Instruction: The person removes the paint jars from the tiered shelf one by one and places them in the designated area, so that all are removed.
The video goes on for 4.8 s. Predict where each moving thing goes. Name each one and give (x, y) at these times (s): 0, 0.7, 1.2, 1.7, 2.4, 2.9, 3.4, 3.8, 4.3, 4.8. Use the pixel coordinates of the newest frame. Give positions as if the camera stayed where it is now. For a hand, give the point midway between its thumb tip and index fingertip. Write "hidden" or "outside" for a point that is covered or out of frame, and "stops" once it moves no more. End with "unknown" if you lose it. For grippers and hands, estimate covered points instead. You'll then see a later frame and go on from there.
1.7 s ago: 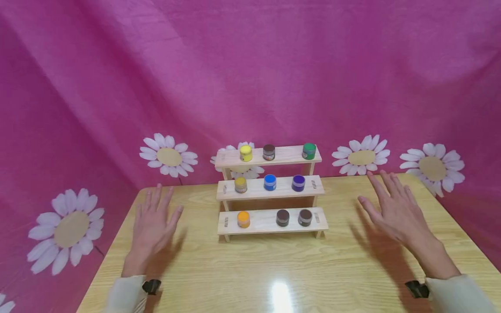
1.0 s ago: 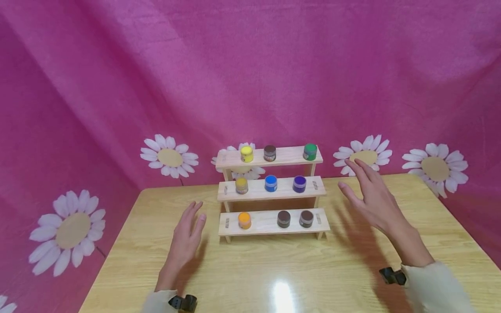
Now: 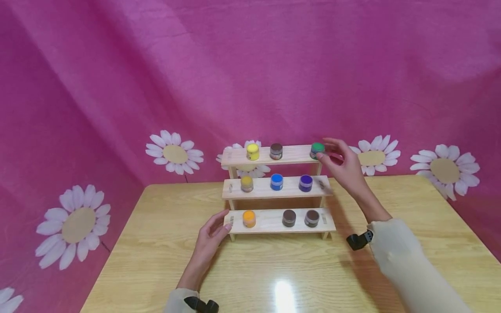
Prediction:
green paint jar: (317, 150) (326, 152) (343, 166) (346, 178) (344, 193) stops
right hand: (321, 148) (327, 151) (343, 165) (346, 176) (345, 187) (345, 189) (351, 182) (348, 173) (321, 162) (291, 149)

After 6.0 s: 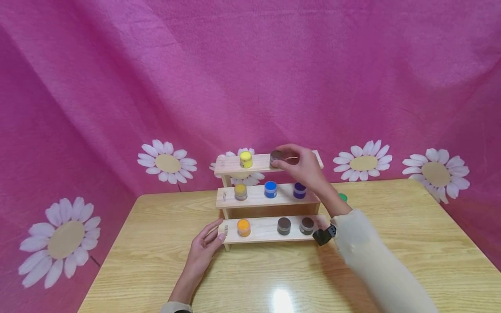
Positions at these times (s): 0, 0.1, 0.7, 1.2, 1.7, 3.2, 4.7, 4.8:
dark brown paint jar: (276, 158) (278, 159) (306, 168) (330, 179) (345, 183) (363, 200) stops
right hand: (277, 157) (279, 157) (306, 168) (329, 177) (345, 181) (362, 194) (352, 182) (346, 181)

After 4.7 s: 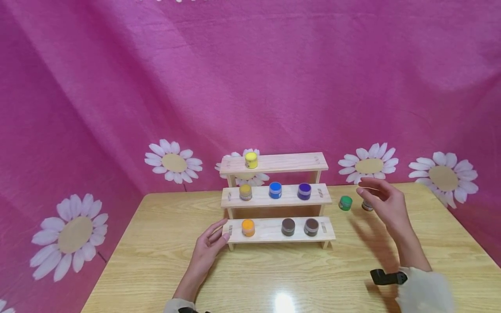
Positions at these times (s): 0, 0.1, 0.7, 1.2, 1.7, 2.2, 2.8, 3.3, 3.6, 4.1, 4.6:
bright yellow paint jar: (251, 160) (251, 160) (251, 160) (251, 160) (251, 160) (251, 159) (256, 159) (273, 160) (289, 165) (318, 177) (347, 179)
right hand: (357, 184) (351, 183) (322, 178) (284, 162) (261, 155) (253, 157) (258, 157) (274, 160) (290, 164) (317, 174) (349, 176)

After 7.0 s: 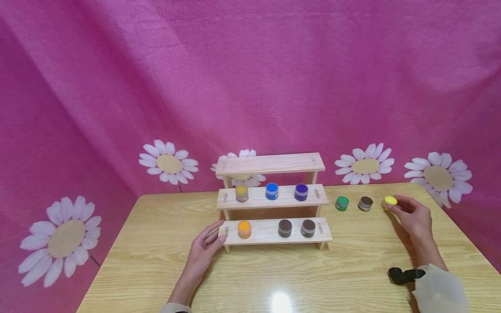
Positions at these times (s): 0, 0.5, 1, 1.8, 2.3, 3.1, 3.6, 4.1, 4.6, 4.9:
purple paint jar: (301, 192) (301, 192) (301, 192) (301, 192) (301, 192) (301, 192) (301, 193) (318, 193) (339, 202) (345, 207)
right hand: (388, 198) (391, 194) (383, 182) (349, 180) (320, 190) (303, 189) (304, 189) (320, 190) (338, 199) (344, 203)

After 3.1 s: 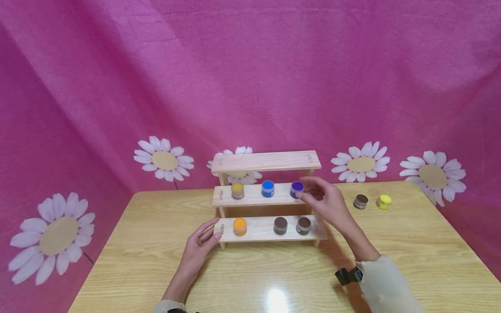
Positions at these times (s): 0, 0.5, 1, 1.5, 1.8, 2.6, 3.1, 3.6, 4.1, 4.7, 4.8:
purple paint jar: (297, 190) (297, 190) (314, 191) (334, 200) (340, 205) (343, 216) (342, 221) stops
right hand: (299, 186) (300, 187) (316, 188) (334, 197) (340, 201) (343, 212) (342, 216) (343, 218) (346, 208) (332, 205) (327, 205)

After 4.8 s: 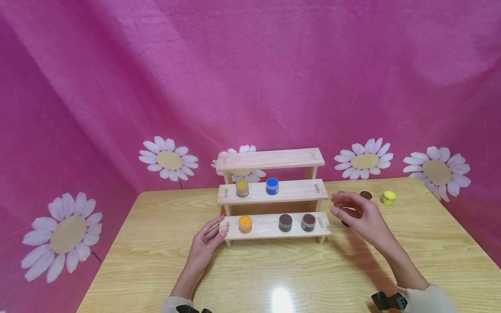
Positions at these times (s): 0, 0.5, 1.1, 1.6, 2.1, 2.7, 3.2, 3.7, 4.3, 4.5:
blue paint jar: (272, 186) (272, 186) (272, 186) (272, 187) (277, 187) (303, 188) (326, 194) (349, 197) (365, 202) (369, 204)
right hand: (332, 201) (309, 192) (282, 184) (274, 183) (279, 184) (303, 187) (327, 190) (348, 193) (365, 198) (368, 201)

